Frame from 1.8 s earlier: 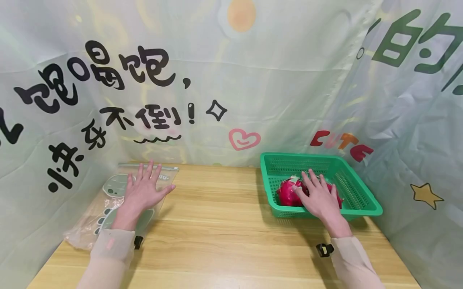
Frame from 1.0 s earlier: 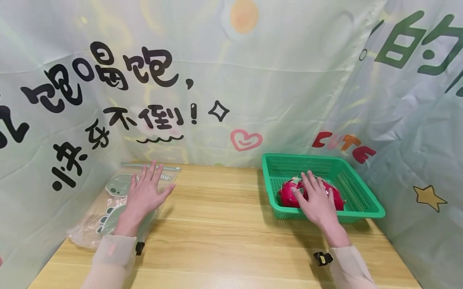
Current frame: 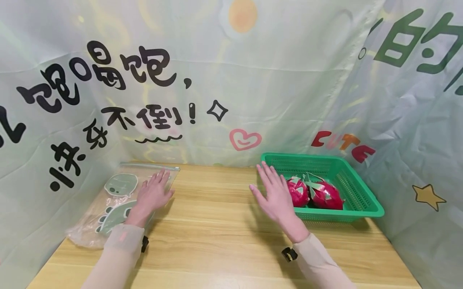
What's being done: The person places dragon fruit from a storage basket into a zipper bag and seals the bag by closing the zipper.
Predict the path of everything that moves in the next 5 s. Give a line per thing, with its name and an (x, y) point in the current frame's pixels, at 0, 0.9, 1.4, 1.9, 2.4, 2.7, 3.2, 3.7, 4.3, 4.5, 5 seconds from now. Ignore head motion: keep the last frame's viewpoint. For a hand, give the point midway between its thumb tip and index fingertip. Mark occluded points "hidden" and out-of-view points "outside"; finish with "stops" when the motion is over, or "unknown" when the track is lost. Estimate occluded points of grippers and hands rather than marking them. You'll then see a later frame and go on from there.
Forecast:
clear zipper bag with dinosaur print: (119, 206) (127, 204) (134, 204) (144, 203) (159, 202) (167, 205) (177, 205) (200, 194) (200, 181) (199, 181) (194, 185)
left hand: (174, 181) (172, 193) (173, 197) (177, 194) (189, 196) (198, 202) (212, 216) (209, 175) (222, 156) (220, 157) (219, 163)
right hand: (258, 176) (216, 186) (207, 187) (206, 184) (216, 175) (219, 176) (230, 177) (246, 171) (242, 177) (237, 181) (229, 191)

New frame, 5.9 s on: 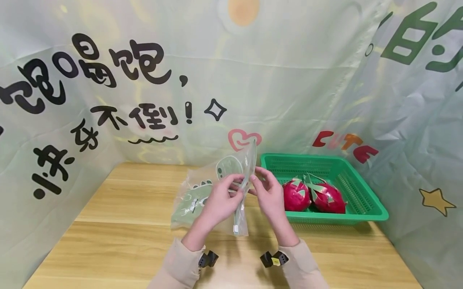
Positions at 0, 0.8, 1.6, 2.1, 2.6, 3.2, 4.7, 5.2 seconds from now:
clear zipper bag with dinosaur print: (216, 191) (221, 190) (219, 189) (221, 188) (221, 184) stops
left hand: (248, 184) (235, 183) (197, 170) (208, 169) (213, 167) stops
right hand: (256, 172) (256, 177) (270, 178) (265, 177) (264, 174) (289, 168) (288, 190) (290, 197)

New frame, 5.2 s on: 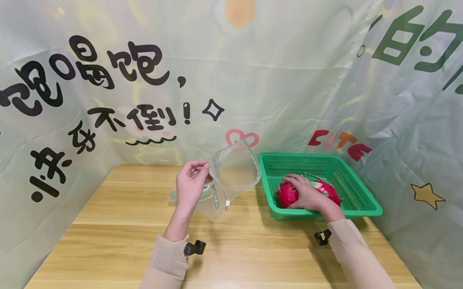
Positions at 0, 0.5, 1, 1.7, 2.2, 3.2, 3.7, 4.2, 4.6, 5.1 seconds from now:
clear zipper bag with dinosaur print: (220, 181) (220, 182) (220, 181) (220, 181) (220, 182) (222, 183) (221, 185) (215, 193) stops
pink dragon fruit with short leaves: (291, 193) (291, 194) (290, 194) (290, 187) (290, 181) (273, 184) (254, 198) (248, 196) (246, 190) (248, 188)
left hand: (211, 165) (211, 165) (211, 166) (212, 166) (212, 166) (215, 167) (217, 168) (225, 173) (229, 176) (228, 177)
right hand: (288, 195) (288, 198) (288, 196) (290, 188) (293, 185) (280, 194) (260, 209) (253, 201) (250, 191) (255, 184)

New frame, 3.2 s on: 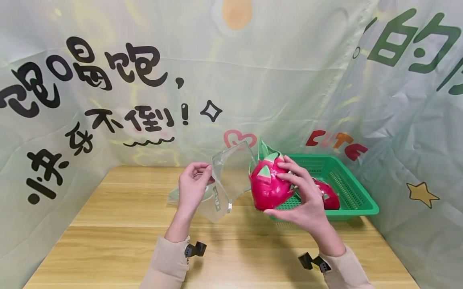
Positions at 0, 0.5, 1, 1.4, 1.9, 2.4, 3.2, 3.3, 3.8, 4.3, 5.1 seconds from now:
clear zipper bag with dinosaur print: (220, 183) (219, 185) (213, 193) (212, 198) (212, 196) (214, 197) (214, 199) (214, 199) (215, 199) (216, 200) (220, 199)
pink dragon fruit with short leaves: (271, 183) (253, 197) (247, 196) (245, 190) (247, 187) (246, 185) (236, 189) (233, 191) (224, 201) (219, 208) (221, 206)
left hand: (213, 167) (215, 168) (224, 174) (227, 176) stops
right hand: (278, 194) (259, 209) (251, 201) (248, 191) (254, 185) (251, 181) (234, 192) (231, 194) (222, 201) (220, 202) (258, 207)

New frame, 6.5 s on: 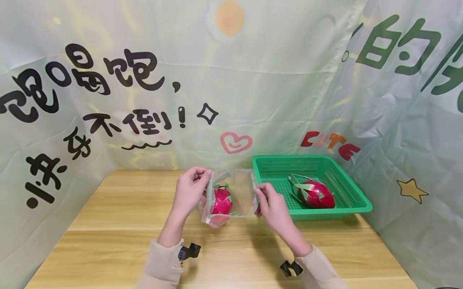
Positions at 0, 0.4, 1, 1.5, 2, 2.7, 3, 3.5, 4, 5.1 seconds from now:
clear zipper bag with dinosaur print: (224, 198) (220, 190) (213, 183) (214, 186) (219, 190) stops
pink dragon fruit with short leaves: (219, 206) (222, 209) (202, 216) stops
left hand: (215, 174) (206, 163) (196, 146) (204, 157) (209, 167) stops
right hand: (259, 192) (256, 164) (251, 145) (253, 154) (257, 159) (278, 163) (292, 166) (305, 171) (314, 176) (310, 192)

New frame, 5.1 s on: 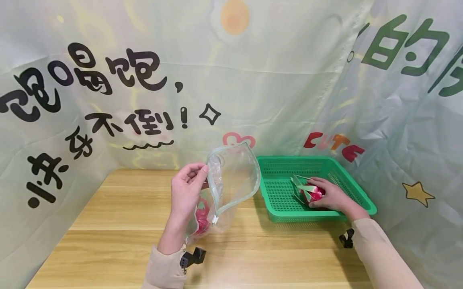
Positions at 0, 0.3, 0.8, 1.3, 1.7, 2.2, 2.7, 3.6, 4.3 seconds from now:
pink dragon fruit with long leaves: (315, 193) (316, 193) (316, 190) (320, 186) (319, 182) (314, 179) (309, 179) (306, 192) (287, 213)
left hand: (211, 168) (212, 169) (211, 169) (210, 168) (210, 169) (210, 169) (211, 169) (217, 172) (224, 174)
right hand: (312, 193) (312, 194) (315, 190) (319, 183) (318, 179) (315, 173) (310, 173) (307, 184) (286, 202)

